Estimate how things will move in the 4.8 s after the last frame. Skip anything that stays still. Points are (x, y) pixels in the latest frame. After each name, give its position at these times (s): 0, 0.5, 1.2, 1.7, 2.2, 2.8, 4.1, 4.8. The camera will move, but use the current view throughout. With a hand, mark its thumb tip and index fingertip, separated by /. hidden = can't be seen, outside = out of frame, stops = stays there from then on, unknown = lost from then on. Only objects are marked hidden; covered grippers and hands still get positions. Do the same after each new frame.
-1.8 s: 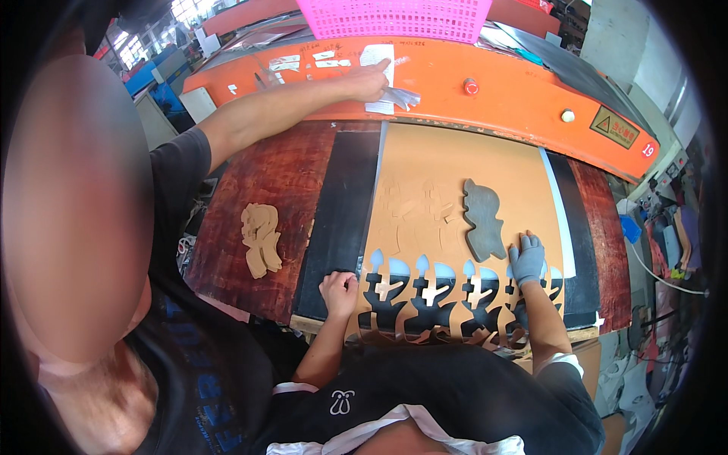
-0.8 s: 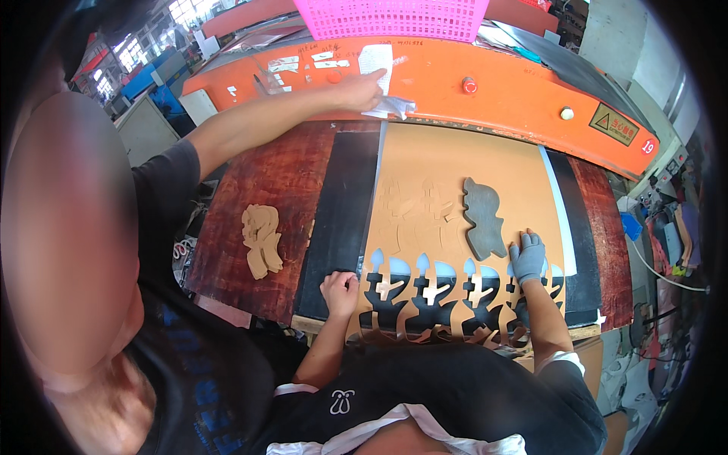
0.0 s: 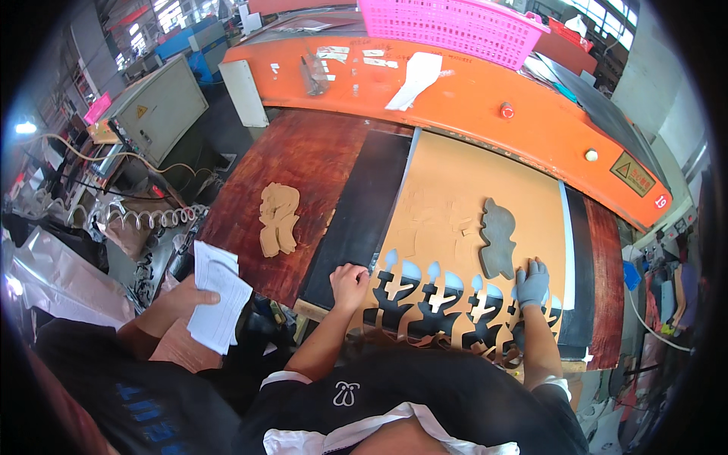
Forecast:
left hand: (365, 273)/(365, 273) (367, 272)/(366, 272) (367, 273)/(368, 273) (367, 273)/(368, 272) (367, 273)/(368, 273) (370, 271)/(349, 246) (437, 281)/(436, 252) (440, 276)/(437, 251)

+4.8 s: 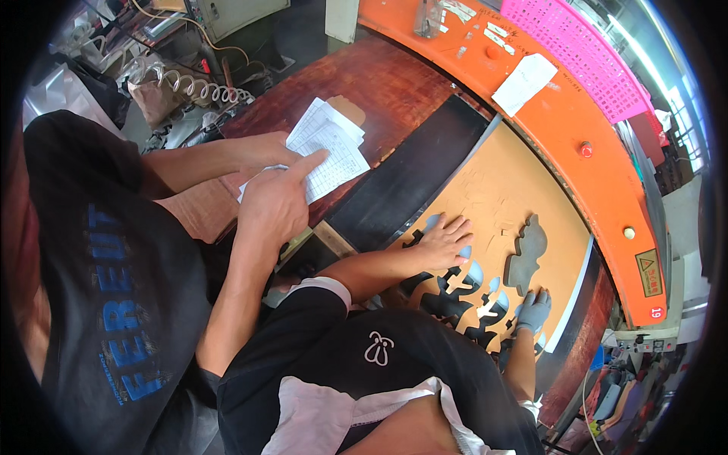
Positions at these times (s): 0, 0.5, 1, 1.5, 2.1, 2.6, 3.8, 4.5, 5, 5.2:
left hand: (463, 260)/(470, 236) (463, 261)/(470, 236) (462, 261)/(471, 235) (499, 263)/(514, 230) (448, 274)/(455, 245) (429, 262)/(439, 237) (427, 260)/(438, 237) (420, 257)/(431, 235) (415, 254)/(428, 232) (414, 254)/(426, 231)

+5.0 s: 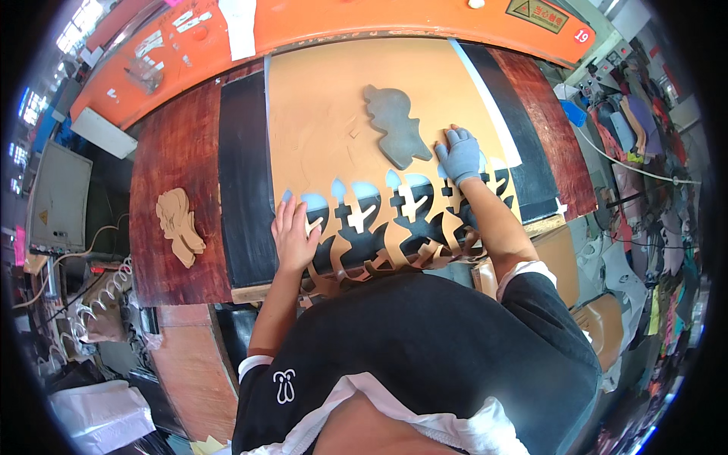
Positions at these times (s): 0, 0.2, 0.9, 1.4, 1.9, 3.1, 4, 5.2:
left hand: (316, 229)/(303, 205) (315, 230)/(302, 206) (357, 168)/(354, 146) (354, 168)/(352, 146) (356, 168)/(353, 147) (394, 366)/(392, 367) (370, 366)/(372, 369) (332, 340)/(331, 341)
right hand: (438, 144)/(446, 132) (436, 145)/(445, 132) (429, 145)/(438, 137) (428, 144)/(437, 137) (428, 144)/(437, 137) (427, 129)/(431, 118) (427, 124)/(432, 113) (438, 125)/(440, 118)

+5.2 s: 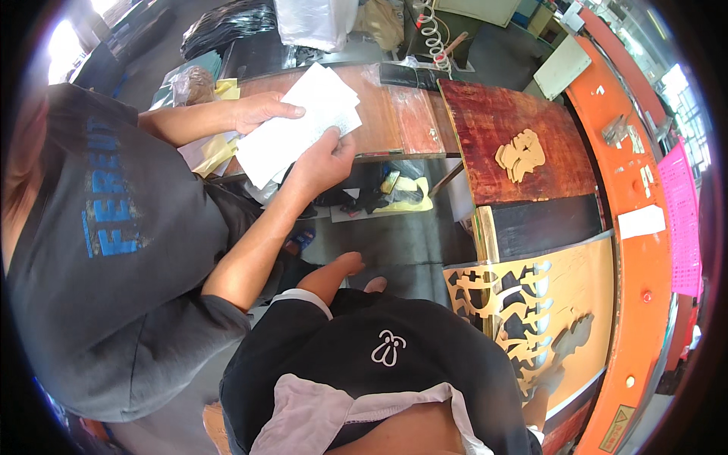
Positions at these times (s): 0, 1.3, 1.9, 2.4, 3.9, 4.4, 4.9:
white lined paper form: (298, 139) (298, 139) (495, 106) (621, 213) (525, 198) (506, 199) (490, 179)
left hand: (359, 269)/(355, 267) (372, 256)/(371, 254) (408, 248)/(414, 225) (495, 171)/(494, 171) (463, 163)/(470, 168) (457, 167)/(465, 167) (449, 166)/(454, 170)
right hand: (556, 366)/(558, 367) (445, 186)/(444, 168) (482, 119)/(473, 118) (561, 197)/(547, 184) (516, 201)/(506, 190) (511, 198)/(504, 196) (504, 187)/(499, 188)

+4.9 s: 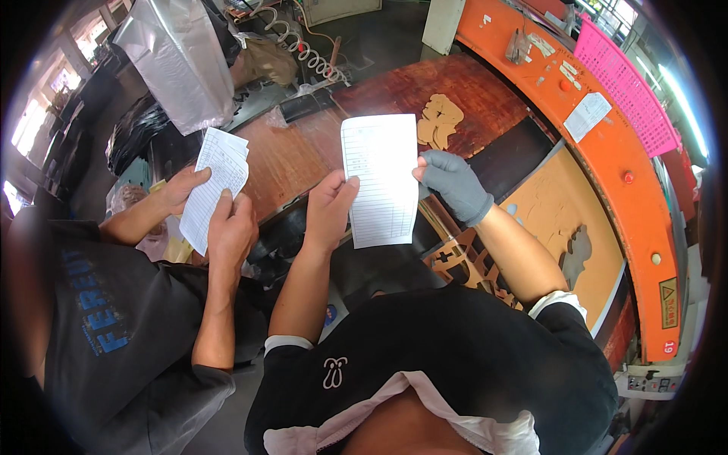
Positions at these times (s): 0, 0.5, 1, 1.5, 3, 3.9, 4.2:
white lined paper form: (381, 180) (380, 176) (377, 183) (374, 174) (343, 180) (254, 161) (254, 161)
left hand: (355, 180)/(363, 180) (354, 183)/(361, 186) (349, 185)/(358, 187) (350, 184)/(371, 180) (342, 199)/(342, 207) (315, 180)/(318, 189) (343, 217)/(349, 219)
right hand: (416, 171)/(413, 173) (413, 171)/(412, 176) (406, 170)/(405, 177) (401, 172)/(395, 174) (365, 179)/(361, 186) (398, 195)/(392, 197) (406, 207)/(402, 209)

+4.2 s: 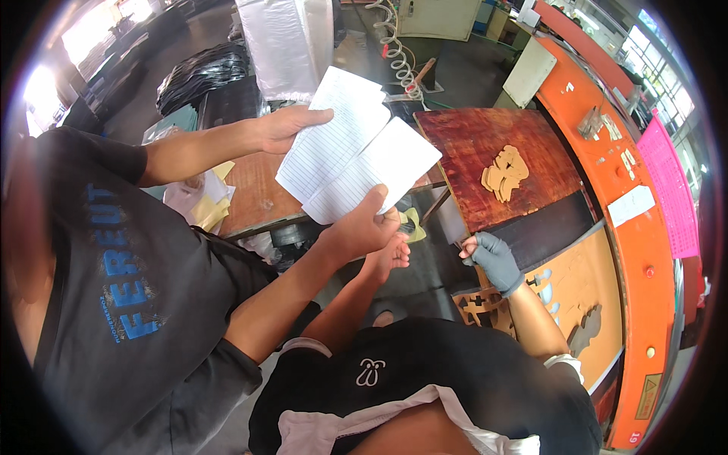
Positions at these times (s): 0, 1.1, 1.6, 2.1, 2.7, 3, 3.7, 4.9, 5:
gray metal cutting die: (585, 330) (585, 330) (585, 330) (585, 330) (585, 330) (585, 330) (599, 338) (586, 357) (587, 358)
left hand: (402, 236)/(405, 240) (403, 272)/(404, 275) (416, 290)/(416, 294) (437, 349)/(435, 347) (533, 333)/(534, 331) (555, 334)/(565, 329) (545, 337)/(556, 331) (561, 347)/(569, 343) (560, 347)/(568, 344)

